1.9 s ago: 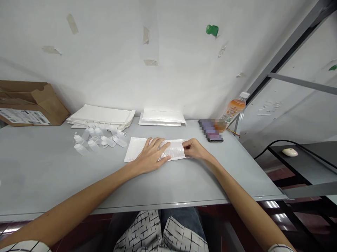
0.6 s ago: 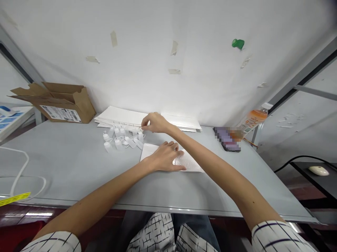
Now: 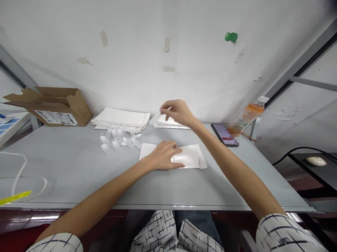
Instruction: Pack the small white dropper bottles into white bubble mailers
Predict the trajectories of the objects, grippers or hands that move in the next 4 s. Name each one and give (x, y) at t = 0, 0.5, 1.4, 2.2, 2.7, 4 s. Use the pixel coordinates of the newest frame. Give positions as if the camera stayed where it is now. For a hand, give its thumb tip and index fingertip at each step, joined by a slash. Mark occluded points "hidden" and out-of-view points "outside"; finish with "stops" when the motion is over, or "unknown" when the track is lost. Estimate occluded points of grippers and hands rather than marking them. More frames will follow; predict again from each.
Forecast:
white bubble mailer: (173, 156) (169, 146) (168, 149) (169, 148) (169, 148) (186, 145)
small white dropper bottle: (154, 119) (196, 137) hidden hidden hidden hidden
left hand: (183, 166)/(181, 153) (180, 149)/(177, 142) (181, 154)/(177, 145) (180, 154)/(177, 145) (180, 148)/(180, 144) (179, 146)/(181, 135)
right hand: (161, 112)/(161, 115) (201, 133)/(202, 136) (193, 147)/(189, 148) (194, 149)/(196, 152) (195, 143)/(196, 148) (205, 127)/(200, 122)

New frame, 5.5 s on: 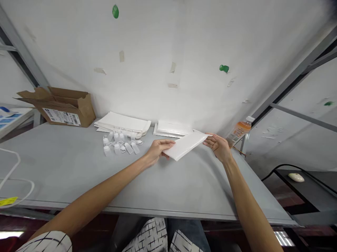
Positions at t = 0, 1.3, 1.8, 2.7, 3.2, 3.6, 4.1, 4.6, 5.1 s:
white bubble mailer: (185, 145) (175, 126) stops
white bubble mailer: (123, 122) (123, 122) (126, 124) (176, 154) (178, 156) (178, 156) (178, 156) (179, 155) (169, 160)
small white dropper bottle: (135, 148) (135, 148) (135, 148) (135, 148) (135, 148) (135, 147) (149, 147) (192, 145) (195, 137)
small white dropper bottle: (128, 148) (128, 148) (128, 148) (128, 148) (128, 148) (128, 148) (140, 144) (189, 142) (201, 141)
left hand: (175, 145)/(175, 144) (134, 109)/(134, 120) (115, 104)/(121, 115) (124, 107)/(128, 118) (120, 106)/(126, 117) (113, 104)/(121, 115) (124, 107)/(130, 118) (177, 164)/(181, 154) (175, 173)/(177, 156)
right hand: (212, 135)/(207, 134) (151, 123)/(151, 120) (143, 129)/(139, 128) (199, 163)/(189, 159) (174, 151)/(170, 151) (126, 152)/(131, 147) (148, 148)/(149, 146) (194, 147)/(194, 146) (197, 141)/(195, 141)

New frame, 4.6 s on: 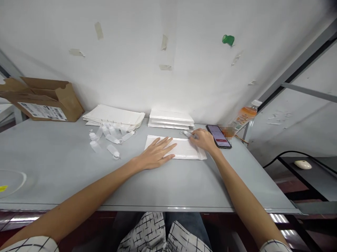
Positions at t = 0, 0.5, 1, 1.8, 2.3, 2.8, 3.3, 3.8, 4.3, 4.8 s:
white bubble mailer: (175, 148) (164, 153) (164, 149) (156, 144) stops
small white dropper bottle: (191, 136) (193, 126) (194, 131) (187, 134) (182, 140) hidden hidden hidden hidden hidden
small white dropper bottle: (186, 133) (198, 131) (198, 131) (198, 131) (198, 131) (198, 131) (198, 131) (194, 132) (194, 139) (187, 136)
left hand: (173, 157)/(177, 146) (171, 166)/(174, 148) (172, 155)/(171, 157) (164, 141)/(163, 142) (165, 143)/(164, 144) (168, 146)/(168, 144) stops
right hand: (192, 137)/(192, 137) (195, 131)/(193, 131) (193, 135)/(192, 126) (185, 135)/(188, 132) (184, 141)/(184, 142) (180, 149)/(182, 153) (180, 143)/(178, 144) (193, 135)/(193, 133) (196, 142)/(195, 141) (184, 137)/(187, 135)

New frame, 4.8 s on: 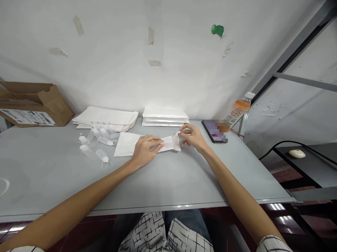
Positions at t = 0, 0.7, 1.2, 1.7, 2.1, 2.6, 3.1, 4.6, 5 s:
white bubble mailer: (147, 144) (146, 144) (147, 144) (147, 145) (145, 141) (165, 120) (162, 108) (164, 111) (164, 111)
white bubble mailer: (106, 116) (106, 116) (106, 116) (106, 116) (106, 116) (106, 116) (106, 116) (105, 117) (118, 77)
left hand: (163, 144)/(164, 144) (163, 143)/(164, 143) (165, 148)/(167, 145) (168, 158)/(169, 139) (159, 143)/(167, 141) (154, 138)/(161, 130) (150, 133)/(152, 131) (64, 101)/(72, 105) (72, 101)/(80, 108)
right hand: (178, 134)/(181, 132) (172, 146)/(173, 149) (175, 141)/(180, 144) (176, 147)/(169, 143) (175, 143)/(167, 143) (191, 114)/(189, 118) (183, 110)/(182, 107) (123, 120)/(123, 123) (147, 101)/(141, 99)

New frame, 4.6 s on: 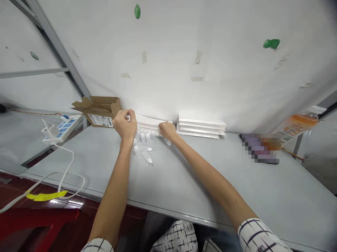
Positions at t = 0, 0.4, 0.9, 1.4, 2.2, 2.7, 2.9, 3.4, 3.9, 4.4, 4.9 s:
white bubble mailer: (147, 123) (168, 92) (204, 156) (208, 157) (208, 157) (206, 157) (201, 157) (191, 157) stops
small white dropper bottle: (167, 141) (167, 141) (167, 141) (166, 141) (154, 144) (237, 144) (242, 145) (242, 148) (233, 153) hidden hidden
small white dropper bottle: (146, 148) (146, 148) (146, 148) (146, 148) (148, 146) (226, 142) (231, 142) (233, 144) (235, 147) stops
left hand: (130, 111)/(134, 113) (135, 111)/(137, 116) (156, 121)/(154, 124) (149, 117)/(150, 122) (144, 110)/(147, 116) (210, 166)/(211, 155) (210, 176)/(209, 159) (204, 167)/(202, 157) (200, 158)/(202, 159) (203, 160)/(204, 159) (203, 164)/(204, 157)
right hand: (162, 127)/(161, 130) (191, 113)/(184, 111) (229, 169)/(225, 170) (164, 141)/(168, 141) (150, 147)/(150, 146) (230, 143)/(229, 143) (234, 146)/(233, 145) (227, 145)/(233, 153) (225, 154)/(219, 154) (225, 163)/(219, 157) (221, 161)/(214, 160)

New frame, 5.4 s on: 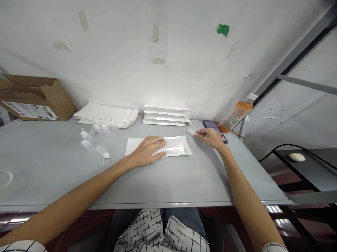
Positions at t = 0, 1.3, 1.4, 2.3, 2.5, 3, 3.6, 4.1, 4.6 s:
left hand: (165, 153)/(168, 144) (165, 152)/(168, 143) (165, 152)/(168, 143) (162, 154)/(166, 143) (162, 154)/(166, 144) (161, 154)/(172, 146) (171, 162)/(177, 150) (170, 160)/(176, 149) (163, 155)/(178, 152)
right hand: (196, 135)/(195, 136) (182, 144)/(183, 149) (182, 145)/(182, 150) (177, 150)/(178, 153) (180, 150)/(178, 151) (183, 142)/(185, 144) (178, 143)/(188, 148) (176, 141)/(177, 140) (175, 134)/(176, 138)

